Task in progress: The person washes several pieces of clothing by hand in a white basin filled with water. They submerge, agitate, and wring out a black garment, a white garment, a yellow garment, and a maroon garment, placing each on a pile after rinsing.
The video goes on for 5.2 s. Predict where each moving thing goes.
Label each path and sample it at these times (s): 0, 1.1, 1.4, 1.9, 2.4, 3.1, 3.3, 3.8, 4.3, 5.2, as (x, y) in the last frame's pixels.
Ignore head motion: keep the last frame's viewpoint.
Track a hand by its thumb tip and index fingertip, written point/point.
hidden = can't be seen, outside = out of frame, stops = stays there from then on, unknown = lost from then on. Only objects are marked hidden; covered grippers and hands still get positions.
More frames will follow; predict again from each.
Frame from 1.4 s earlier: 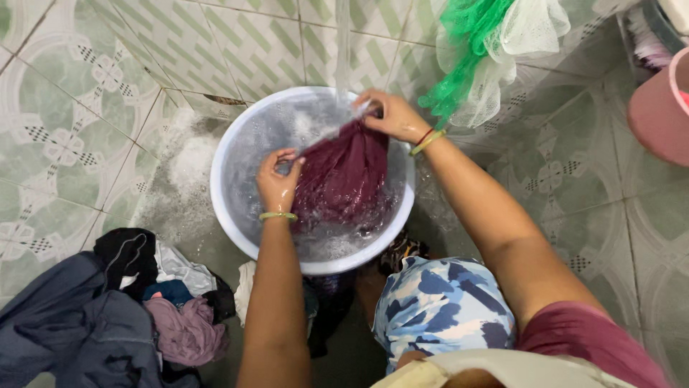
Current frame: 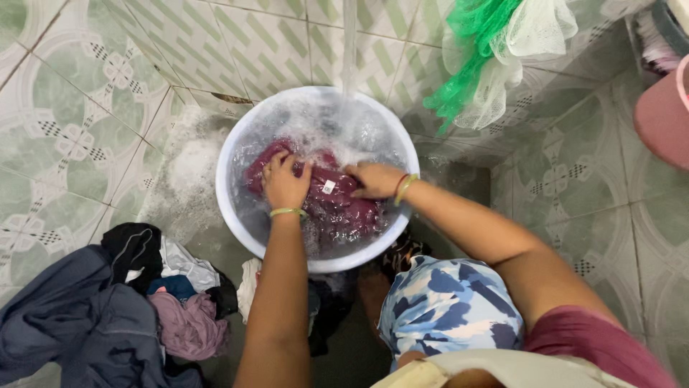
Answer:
maroon garment: (326, 196) (333, 174) (319, 190) (311, 200) (338, 178) (330, 207) (328, 210) (320, 179) (320, 206) (322, 205)
left hand: (310, 166)/(299, 157) (272, 198)/(292, 190) (324, 200)/(323, 163) (328, 198)/(320, 180) (312, 172)/(293, 155) (317, 196)/(312, 187) (306, 193)/(303, 184) (299, 180)/(290, 166) (321, 198)/(317, 193) (317, 193)/(318, 189)
right hand: (355, 195)/(350, 175) (385, 158)/(369, 119) (355, 221)/(337, 172) (345, 207)/(344, 198) (376, 164)/(358, 122) (343, 197)/(330, 188) (339, 168)/(333, 161) (342, 184)/(328, 154) (333, 196)/(324, 182) (328, 194)/(316, 183)

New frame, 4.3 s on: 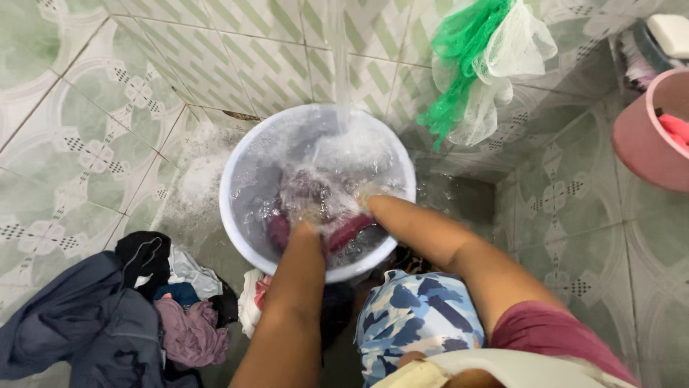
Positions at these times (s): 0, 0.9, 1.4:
maroon garment: (323, 213) (325, 212) (329, 200)
left hand: (324, 206)/(320, 200) (320, 200)/(321, 196) (283, 179)/(285, 171)
right hand: (336, 203)/(328, 190) (332, 202)/(320, 191) (355, 164)/(345, 155)

